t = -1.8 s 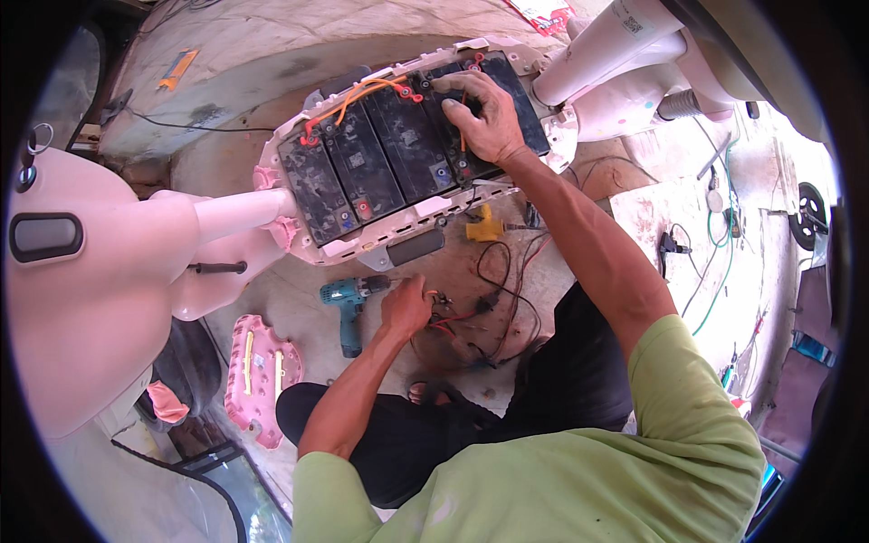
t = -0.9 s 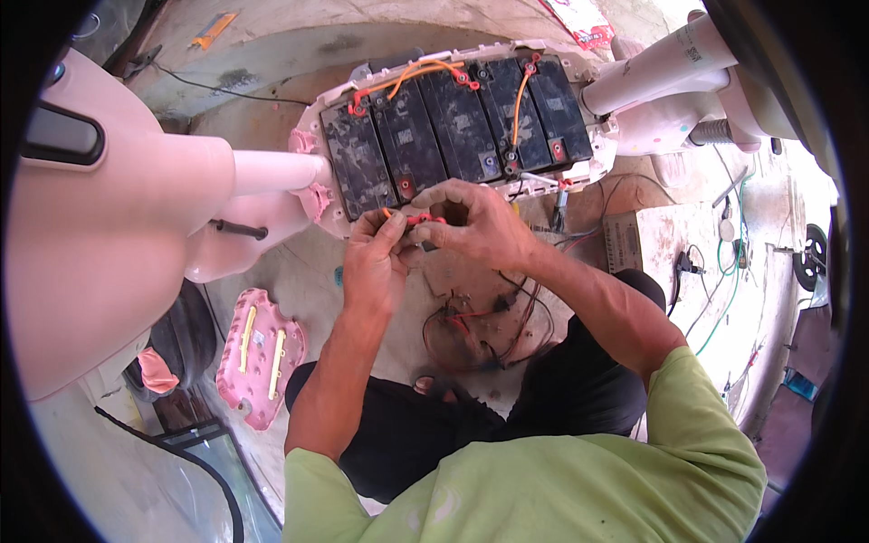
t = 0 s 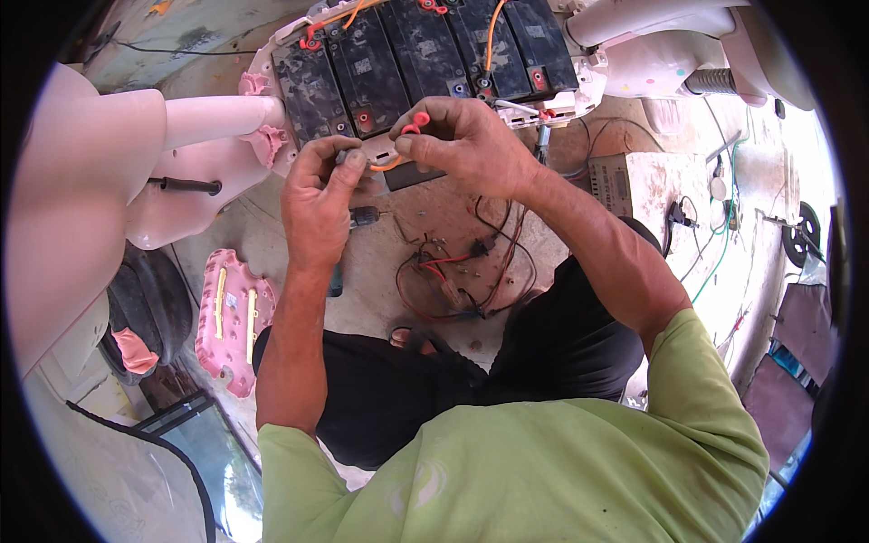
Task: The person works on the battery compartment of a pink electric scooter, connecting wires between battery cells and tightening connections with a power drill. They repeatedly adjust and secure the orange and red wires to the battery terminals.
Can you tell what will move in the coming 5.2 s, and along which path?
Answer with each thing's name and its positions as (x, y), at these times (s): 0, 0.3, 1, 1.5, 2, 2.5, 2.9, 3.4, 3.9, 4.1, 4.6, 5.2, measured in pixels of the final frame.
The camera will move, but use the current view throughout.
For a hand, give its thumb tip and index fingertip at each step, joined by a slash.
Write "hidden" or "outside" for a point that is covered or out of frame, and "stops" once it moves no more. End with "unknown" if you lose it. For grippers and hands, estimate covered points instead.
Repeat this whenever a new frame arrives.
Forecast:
short orange jumper wire with red cap: (390, 162) (396, 158) (408, 142) (387, 134) (369, 139) stops
left hand: (351, 151)/(355, 145) (340, 155)/(357, 150) (441, 253)/(435, 248) (443, 250)/(441, 244) (326, 154)/(326, 147) (332, 145)/(329, 136) (333, 141)/(333, 132) (329, 138)/(328, 132) (329, 133)/(322, 131) (328, 133)/(320, 131) (327, 139)/(323, 134) (332, 139)/(329, 133)
right hand: (396, 146)/(393, 143) (397, 130)/(391, 136) (418, 128)/(417, 115) (401, 124)/(400, 108) (382, 127)/(380, 117) (383, 131)/(375, 121) (382, 130)/(373, 122) (374, 126)/(374, 123) (374, 131)/(375, 123) (378, 131)/(373, 117) (370, 122)/(376, 108) (371, 124)/(379, 110)

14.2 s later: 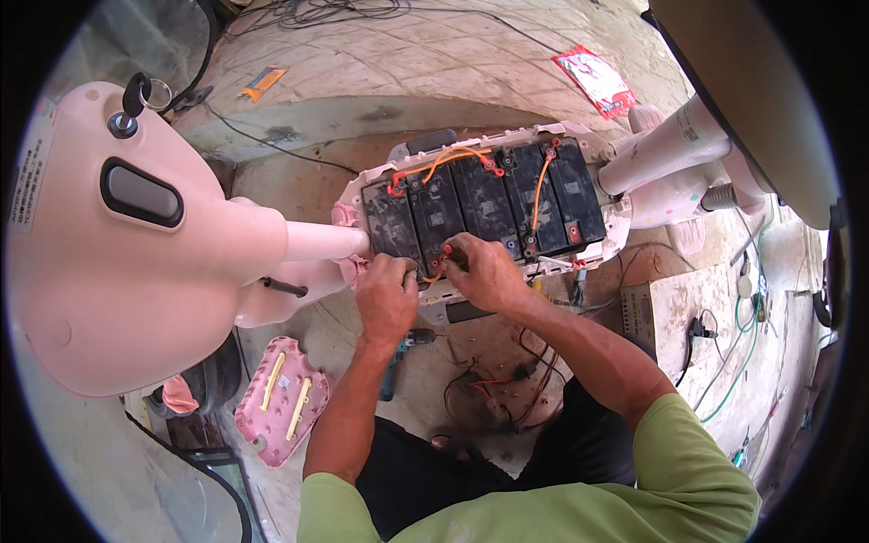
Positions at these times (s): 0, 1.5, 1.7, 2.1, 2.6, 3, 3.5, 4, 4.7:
left hand: (411, 274)/(409, 267) (405, 275)/(400, 271) (404, 275)/(400, 271) (406, 274)/(401, 270) (406, 276)/(402, 269) (413, 273)/(406, 270) (413, 272)/(408, 271) (431, 285)/(411, 267) (432, 287)/(418, 264)

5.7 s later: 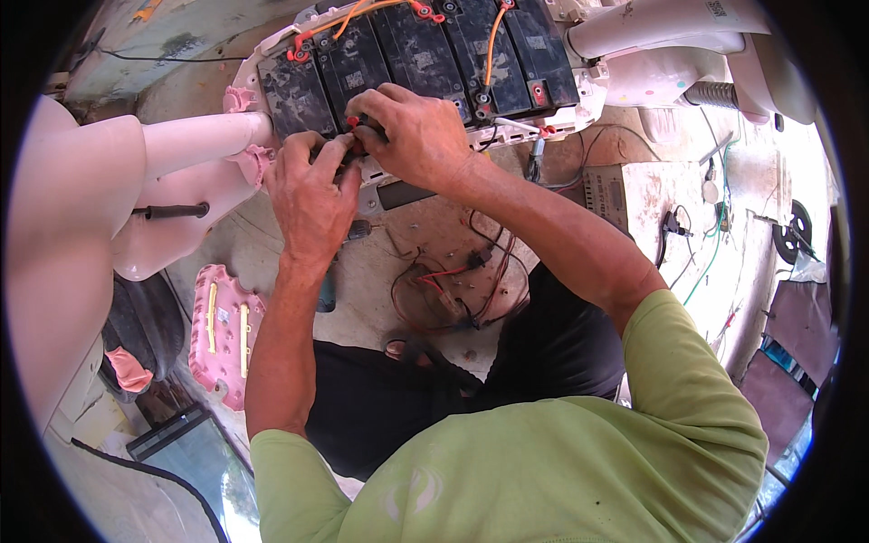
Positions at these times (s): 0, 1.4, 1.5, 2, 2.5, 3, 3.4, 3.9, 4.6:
teal cordless drill: (337, 261) (337, 261) (337, 261) (337, 261) (337, 261) (337, 261) (325, 248) (325, 240) (327, 238)
left hand: (350, 166)/(347, 138) (347, 162)/(339, 145) (348, 162)/(338, 145) (351, 160)/(342, 142) (348, 155)/(337, 136) (394, 195)/(386, 216) (336, 252)/(339, 261) (341, 252)/(335, 261) (343, 249)/(335, 254)
right hand: (363, 134)/(359, 115) (359, 155)/(357, 132) (358, 155)/(356, 132) (361, 155)/(359, 132) (348, 162)/(350, 137) (348, 149)/(355, 135) (356, 147)/(361, 135) stops

